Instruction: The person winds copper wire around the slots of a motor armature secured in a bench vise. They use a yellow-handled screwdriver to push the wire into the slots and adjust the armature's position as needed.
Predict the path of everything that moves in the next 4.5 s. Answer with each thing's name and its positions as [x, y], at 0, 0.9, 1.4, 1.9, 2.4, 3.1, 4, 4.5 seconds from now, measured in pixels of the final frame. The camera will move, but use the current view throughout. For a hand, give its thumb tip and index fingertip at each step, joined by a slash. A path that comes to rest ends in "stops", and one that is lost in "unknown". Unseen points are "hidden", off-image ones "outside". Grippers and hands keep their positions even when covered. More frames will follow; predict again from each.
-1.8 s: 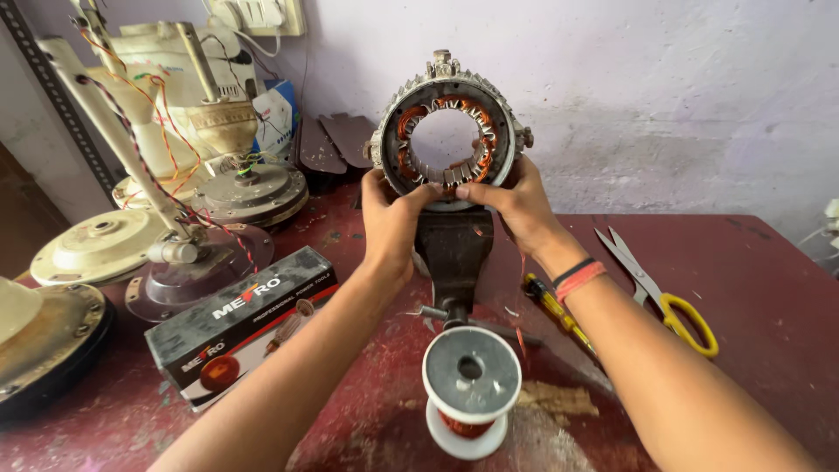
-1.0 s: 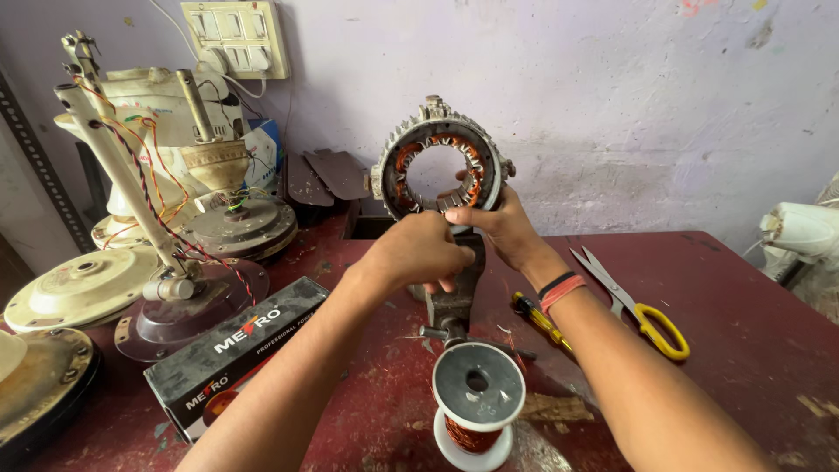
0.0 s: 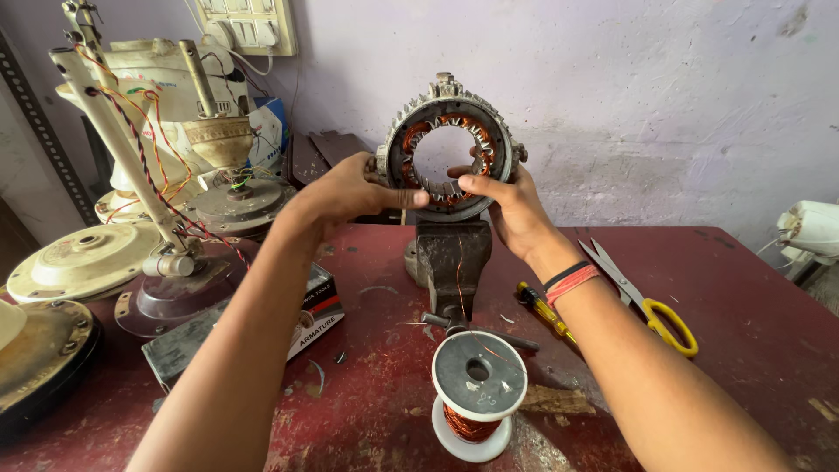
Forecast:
yellow-handled screwdriver: [556, 321] [556, 321] [556, 321] [556, 321] [556, 321] [591, 149] [454, 219] [460, 255]
left hand: [426, 208]/[415, 181] [451, 204]/[425, 170] [451, 204]/[424, 171] [453, 207]/[435, 177] stops
right hand: [466, 183]/[466, 161] [468, 193]/[469, 173] [464, 203]/[469, 179] [484, 186]/[480, 170] [553, 323]/[573, 316] [570, 168]/[589, 157] [505, 233]/[506, 216] [488, 261]/[487, 248]

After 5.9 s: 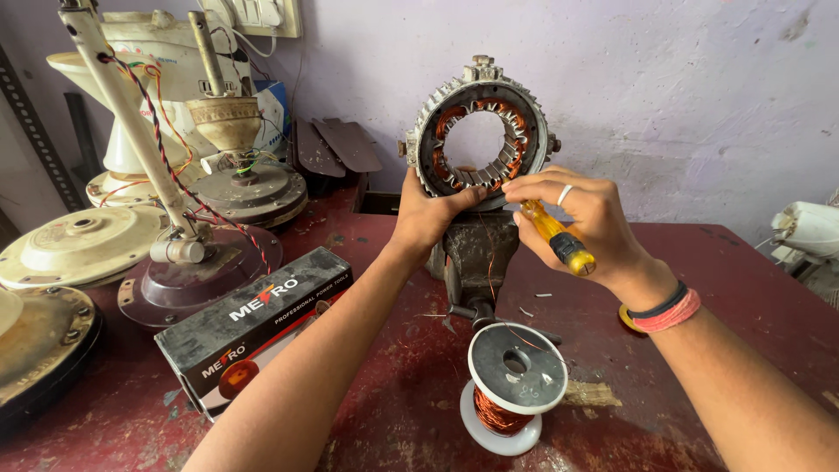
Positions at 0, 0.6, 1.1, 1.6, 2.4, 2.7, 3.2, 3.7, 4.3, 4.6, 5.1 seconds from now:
yellow-handled screwdriver: [541, 223] [529, 210] [643, 175] [591, 207] [511, 233] [516, 230] [692, 131] [601, 139] [604, 232] [614, 234] [573, 234]
right hand: [517, 213]/[512, 194] [506, 197]/[510, 185] [562, 184]/[548, 171] [524, 199]/[518, 192] [478, 218]/[487, 212] [477, 214]/[487, 207] [572, 152]/[569, 136] [523, 168]/[529, 159] [536, 207]/[542, 215] [547, 203]/[554, 210] [525, 197]/[529, 195]

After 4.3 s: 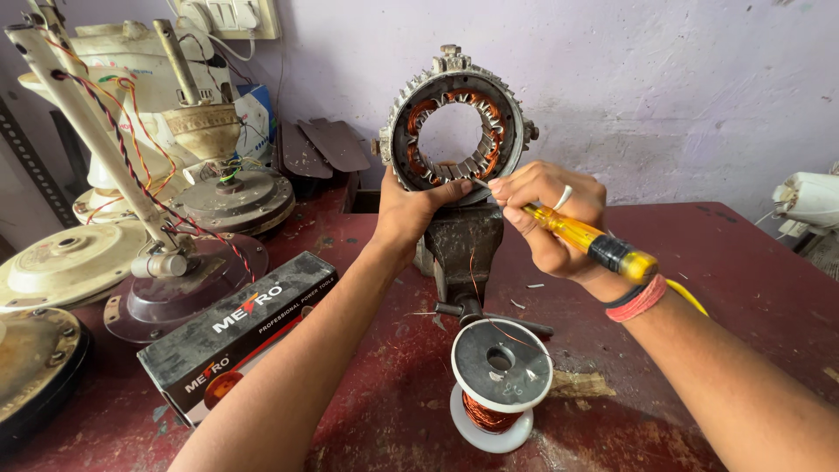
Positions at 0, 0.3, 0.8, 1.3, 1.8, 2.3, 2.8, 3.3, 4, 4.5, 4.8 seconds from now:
yellow-handled screwdriver: hidden hidden [512, 233] [480, 215] [519, 224] [499, 241] [474, 246] [460, 231] [624, 114] [585, 282] [570, 293]
right hand: [510, 200]/[517, 208] [520, 195]/[528, 202] [500, 190]/[504, 188] [486, 191]/[487, 180] [495, 196]/[495, 186] [499, 197]/[500, 194] [496, 193]/[493, 188] [483, 196]/[486, 186] [598, 131]/[594, 137] [559, 273]/[582, 281] [545, 261]/[579, 265]

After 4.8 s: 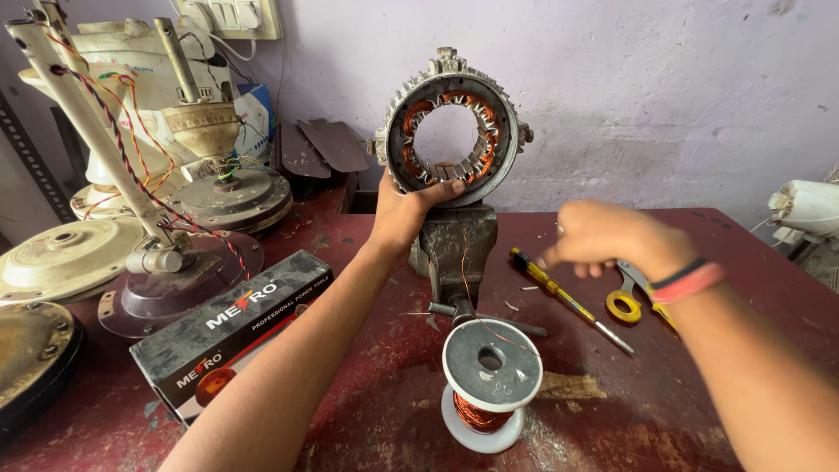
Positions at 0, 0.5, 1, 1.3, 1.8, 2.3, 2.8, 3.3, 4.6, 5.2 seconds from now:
strand of copper wire: [463, 266] [458, 273] [466, 338] [521, 344] [478, 276] [455, 240] [443, 275] hidden [522, 166] [466, 161]
right hand: [541, 263]/[575, 268] [516, 340]/[518, 326] [502, 322]/[494, 323] [551, 365]/[494, 333] [616, 323]/[572, 320] [459, 240]/[452, 227] outside/[485, 456] [480, 211]/[455, 189] [509, 148]/[506, 154] [465, 161]/[465, 151]

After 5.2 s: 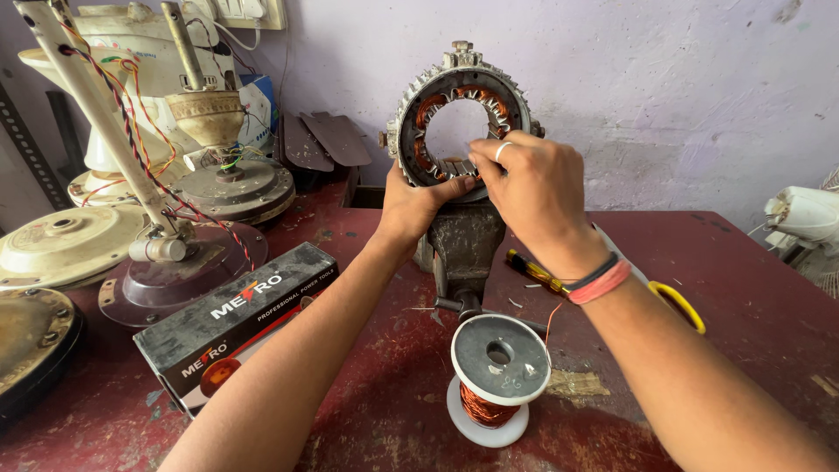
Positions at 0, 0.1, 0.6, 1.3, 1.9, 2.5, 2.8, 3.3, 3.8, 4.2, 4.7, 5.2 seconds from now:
strand of copper wire: [475, 155] [497, 155] [490, 190] [467, 160] [460, 162] [460, 160] [459, 159] [460, 218] [477, 221] stops
left hand: [471, 181]/[447, 152] [471, 181]/[445, 151] [470, 180]/[449, 152] [468, 181]/[449, 153] [460, 181]/[439, 149] [426, 165]/[442, 136] [426, 172]/[457, 152] [431, 171]/[455, 157] [438, 181]/[456, 157] [442, 188]/[456, 160] [442, 190]/[455, 162] [443, 196]/[450, 160]
right hand: [475, 154]/[475, 144] [497, 147]/[487, 128] [489, 229]/[489, 219] [483, 189]/[470, 171] [467, 179]/[459, 168] [466, 178]/[460, 170] [464, 182]/[458, 172] [474, 227]/[480, 219] [529, 118]/[584, 74] [468, 165]/[479, 139] [483, 175]/[487, 144] [479, 174]/[479, 147]

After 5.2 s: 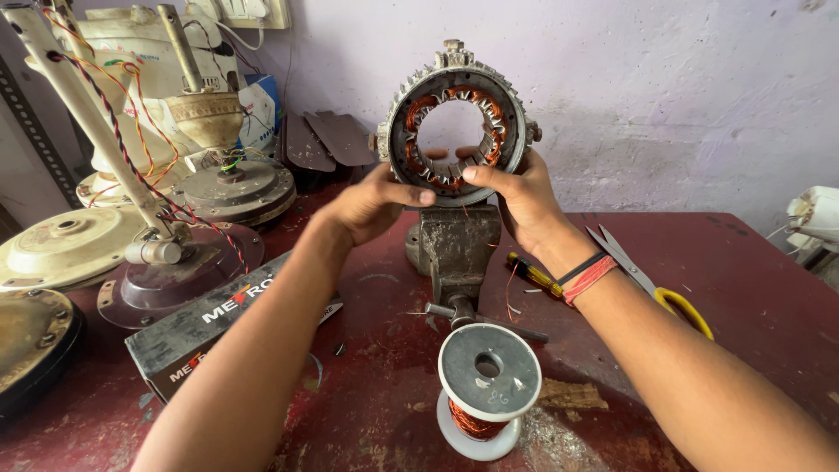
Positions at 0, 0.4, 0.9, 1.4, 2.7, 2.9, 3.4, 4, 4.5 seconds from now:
strand of copper wire: [477, 226] [477, 226] [474, 241] [463, 235] [468, 237] [466, 237] [471, 273] [461, 286] [483, 288]
left hand: [431, 199]/[442, 161] [396, 238]/[389, 209] [459, 235]/[465, 229] [429, 212]/[463, 174] [445, 211]/[460, 172] [463, 210]/[422, 234] [437, 235]/[428, 259] [443, 265]/[431, 281] [391, 186]/[365, 122]

